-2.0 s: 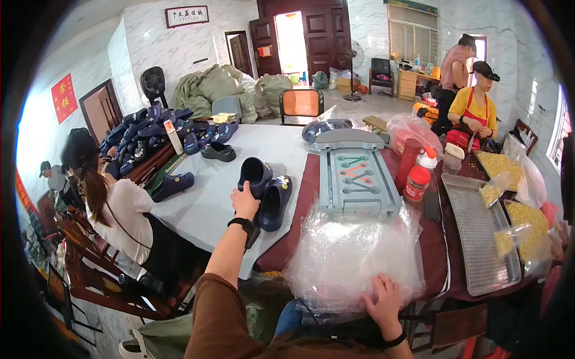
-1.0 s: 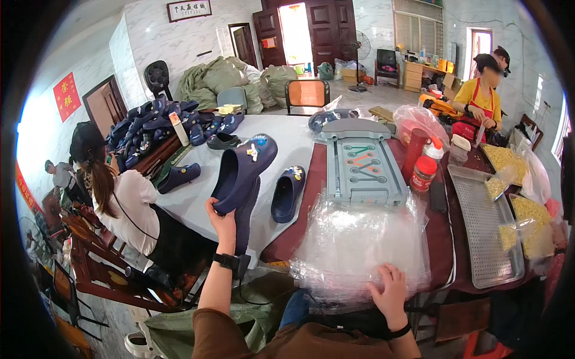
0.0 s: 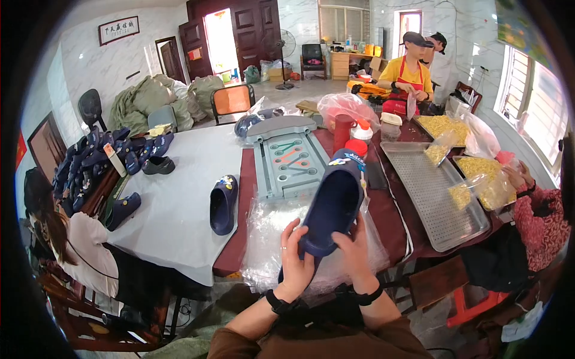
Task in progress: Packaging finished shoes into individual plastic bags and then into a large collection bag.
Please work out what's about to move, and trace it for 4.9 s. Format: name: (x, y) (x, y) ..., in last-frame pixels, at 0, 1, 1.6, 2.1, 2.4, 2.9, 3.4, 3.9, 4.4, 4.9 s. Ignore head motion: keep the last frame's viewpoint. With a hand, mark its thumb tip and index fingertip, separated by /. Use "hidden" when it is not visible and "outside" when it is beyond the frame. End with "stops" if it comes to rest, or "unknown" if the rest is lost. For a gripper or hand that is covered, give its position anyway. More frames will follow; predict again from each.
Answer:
navy clog with charms: (335, 199) (329, 223) (332, 228) (341, 198) (337, 230) (351, 214) (331, 221) (332, 212) (338, 213) (341, 209)
navy clog with charms: (284, 272) (297, 224) (300, 225) (301, 188) (298, 203) (300, 217) (301, 222) (303, 220) (313, 227) (314, 230)
left hand: (308, 248)/(304, 228) (299, 239)/(278, 223) (315, 269)/(309, 258) (312, 247)/(306, 235) (315, 252)/(307, 240) (311, 258)/(304, 252) (315, 265)/(310, 253) (319, 260)/(311, 241) (308, 274)/(303, 254) (308, 282)/(306, 259)
right hand: (331, 234)/(351, 208) (331, 260)/(328, 256) (325, 270)/(328, 255) (335, 241)/(338, 223) (339, 261)/(337, 246) (352, 252)/(351, 234) (326, 258)/(330, 240) (313, 266)/(342, 227) (335, 267)/(356, 229) (346, 252)/(366, 222)

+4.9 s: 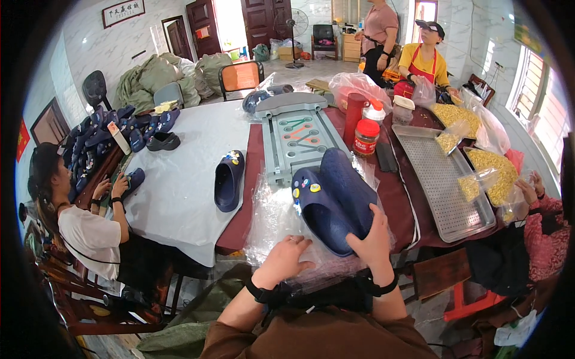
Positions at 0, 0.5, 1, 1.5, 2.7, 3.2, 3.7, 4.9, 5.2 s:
navy clog with charms: (349, 189) (359, 195) (357, 202) (334, 202) (337, 194) (336, 194) (335, 191) (362, 194) (373, 287)
navy clog with charms: (321, 210) (332, 222) (311, 220) (301, 215) (308, 211) (307, 210) (310, 211) (339, 214) (356, 208)
left hand: (312, 265)/(310, 240) (323, 259)/(312, 232) (302, 237)/(295, 232) (300, 232)/(300, 233) (313, 238)/(302, 226) (314, 239)/(302, 224) (317, 247)/(305, 231) (318, 266)/(323, 243) (313, 247)/(321, 242)
right hand: (352, 235)/(375, 204) (364, 242)/(384, 212) (353, 239)/(374, 215) (330, 247)/(352, 214) (323, 249)/(348, 210) (318, 246)/(353, 203) (329, 242)/(353, 200) (357, 246)/(380, 206) (376, 249)/(388, 210)

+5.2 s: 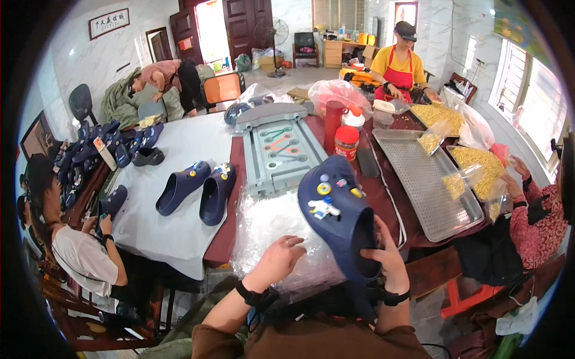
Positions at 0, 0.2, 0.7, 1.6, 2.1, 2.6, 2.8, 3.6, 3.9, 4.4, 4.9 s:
navy clog with charms: (361, 292) hidden hidden (332, 226) (337, 223) (345, 221) (345, 225) (348, 201) (348, 202) (339, 203) (329, 220)
navy clog with charms: (339, 215) (360, 216) (387, 213) (315, 263) (320, 256) (325, 253) (323, 258) (319, 232) (316, 232) (305, 229) (290, 230)
clear plastic bag: (283, 235) (286, 237) (269, 210) (254, 187) (248, 182) (264, 182) (271, 188) (299, 167) (299, 166) (296, 176) (298, 182)
left hand: (299, 256)/(306, 250) (296, 254)/(302, 249) (274, 219)/(280, 212) (265, 209)/(268, 202) (270, 222)/(280, 205) (285, 236)/(302, 215) (299, 243)/(318, 221) (306, 257)/(322, 233) (298, 230)/(252, 198) (313, 254)/(285, 218) (277, 234)/(263, 222)
right hand: (361, 254)/(372, 215) (380, 257)/(382, 217) (408, 259)/(402, 227) (352, 283)/(360, 233) (356, 279)/(364, 231) (353, 275)/(370, 231) (347, 279)/(367, 232) (347, 262)/(372, 225) (341, 262)/(367, 228) (330, 258)/(362, 229) (331, 250)/(351, 222)

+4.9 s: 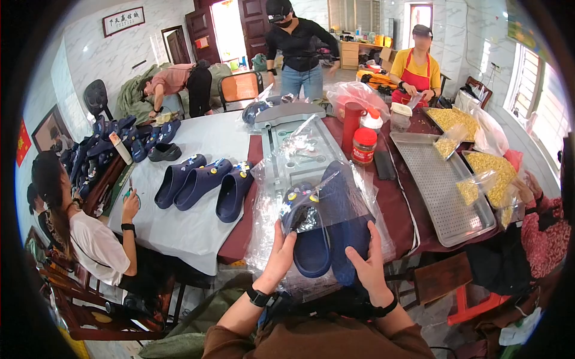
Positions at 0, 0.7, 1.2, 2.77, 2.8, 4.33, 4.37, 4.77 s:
navy clog with charms: (346, 220) (335, 224) (323, 220) (334, 210) (334, 210) (329, 214) stops
navy clog with charms: (306, 229) (299, 220) (290, 216) (302, 211) (302, 211) (295, 211) stops
clear plastic bag: (316, 181) (310, 193) (305, 195) (316, 203) (316, 203) (311, 205) stops
left hand: (294, 233)/(280, 220) (301, 243)/(279, 230) (337, 291)/(306, 241) (286, 245)/(260, 217) (283, 242)/(256, 215) (287, 259)/(284, 236) (290, 260)/(285, 236) (306, 257)/(285, 237)
right hand: (346, 250)/(367, 223) (329, 260)/(346, 231) (324, 243)/(333, 217) (341, 269)/(351, 248) (339, 270)/(351, 244) (327, 275)/(340, 233) (327, 274)/(340, 234) (323, 274)/(335, 236)

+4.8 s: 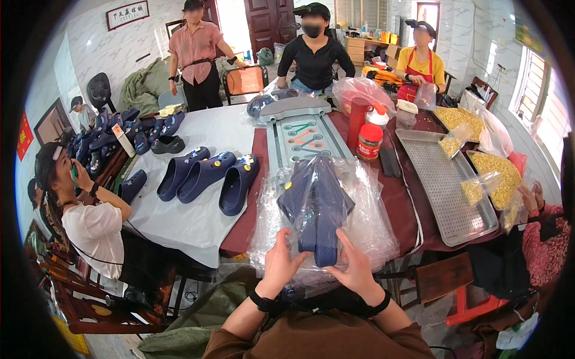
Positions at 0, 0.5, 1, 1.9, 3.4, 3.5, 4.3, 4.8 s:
clear plastic bag: (314, 200) (314, 203) (317, 216) (316, 214) (315, 205) stops
left hand: (308, 253)/(289, 233) (291, 257)/(282, 239) (276, 256)/(269, 238) (280, 264)/(267, 226) (277, 262)/(282, 236) (277, 261)/(283, 236) (283, 269)/(272, 231) (295, 266)/(298, 260)
right hand: (326, 270)/(339, 233) (348, 267)/(347, 242) (375, 255)/(384, 242) (358, 263)/(372, 234) (334, 271)/(342, 244) (335, 270)/(342, 244) (340, 266)/(363, 233) (339, 270)/(341, 252)

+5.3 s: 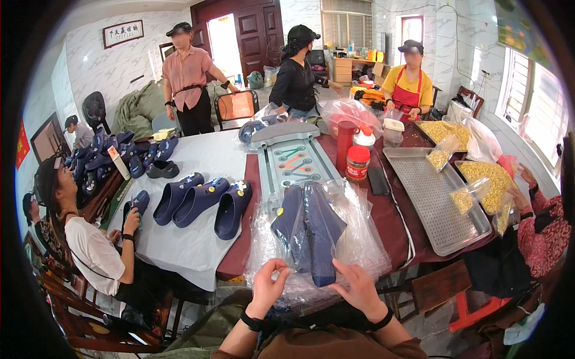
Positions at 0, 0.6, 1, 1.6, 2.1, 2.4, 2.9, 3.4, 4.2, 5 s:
navy clog with charms: (323, 230) (324, 231) (324, 230) (321, 226) (321, 225) (320, 224) (315, 226) (209, 245) outside outside
navy clog with charms: (290, 226) (290, 226) (292, 225) (289, 222) (290, 223) (289, 222) (284, 226) (177, 253) outside outside
clear plastic bag: (308, 228) (309, 229) (309, 228) (307, 227) (308, 229) (308, 228) (303, 231) (203, 254) outside outside
left hand: (288, 270)/(283, 265) (292, 259)/(282, 248) (292, 257)/(284, 251) (328, 272)/(290, 241) (319, 270)/(286, 240) (311, 270)/(283, 239) (303, 271)/(279, 241) (198, 309)/(171, 271) outside outside
right hand: (331, 287)/(335, 265) (329, 287)/(332, 264) (324, 287)/(332, 262) (321, 292)/(320, 279) (322, 294)/(320, 279) (344, 266)/(343, 253) (340, 276)/(342, 260) (346, 273)/(346, 256) stops

